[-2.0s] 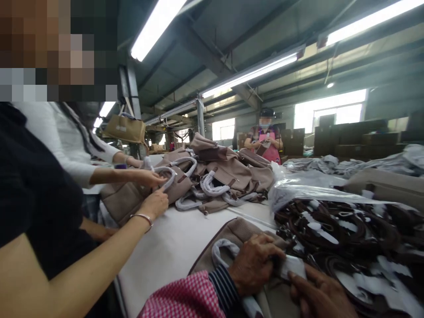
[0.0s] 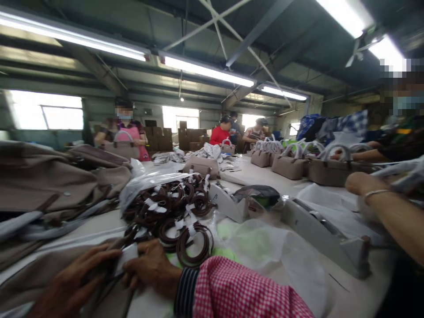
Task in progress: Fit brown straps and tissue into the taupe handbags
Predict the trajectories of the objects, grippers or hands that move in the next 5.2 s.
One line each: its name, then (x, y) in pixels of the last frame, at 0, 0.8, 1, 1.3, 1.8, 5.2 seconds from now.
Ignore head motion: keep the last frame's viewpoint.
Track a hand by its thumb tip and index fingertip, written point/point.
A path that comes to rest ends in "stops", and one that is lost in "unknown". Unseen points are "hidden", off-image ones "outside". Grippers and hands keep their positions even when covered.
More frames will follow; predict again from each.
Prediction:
flat taupe handbag: (70, 287) outside outside outside outside hidden
left hand: (116, 267)/(131, 252) (94, 279)/(119, 252) stops
right hand: (122, 270)/(120, 271) (120, 270)/(121, 273) (118, 270)/(121, 273) (120, 269)/(122, 273) (119, 270)/(122, 273) (176, 249)/(172, 248)

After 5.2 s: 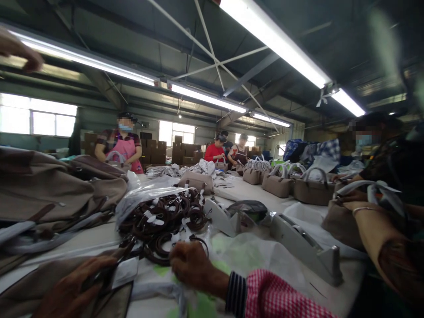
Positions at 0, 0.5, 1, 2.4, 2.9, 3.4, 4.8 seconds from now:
flat taupe handbag: hidden hidden (68, 297) (63, 301) outside outside hidden
right hand: (175, 261)/(170, 261) (155, 306)/(152, 301) (157, 306)/(153, 301) (157, 306)/(153, 301) (162, 299)/(154, 304) (162, 299)/(154, 305) (154, 306)/(151, 304)

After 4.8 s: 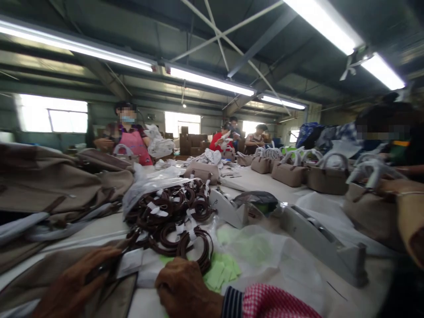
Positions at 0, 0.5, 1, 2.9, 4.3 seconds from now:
flat taupe handbag: hidden hidden (108, 290) outside outside
ribbed taupe handbag with zipper: (202, 171) (202, 171) (202, 171) (198, 172) (117, 280)

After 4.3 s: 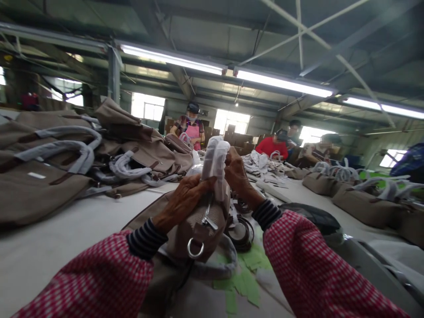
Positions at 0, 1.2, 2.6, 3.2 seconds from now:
ribbed taupe handbag with zipper: (202, 216) (227, 236) (193, 219) (190, 220)
left hand: (216, 179)/(216, 191) (246, 199)/(244, 222) unknown
right hand: (223, 162)/(224, 156) (262, 240)/(260, 251) (215, 207)/(216, 199) unknown

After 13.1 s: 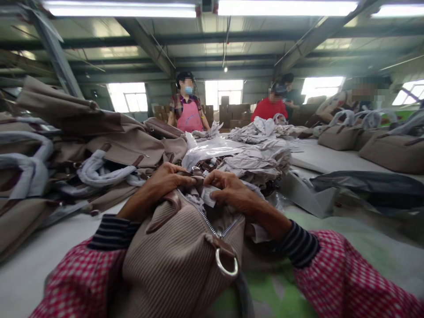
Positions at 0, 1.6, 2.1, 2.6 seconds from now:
right hand: (216, 200)/(206, 188) (202, 197)/(205, 185) stops

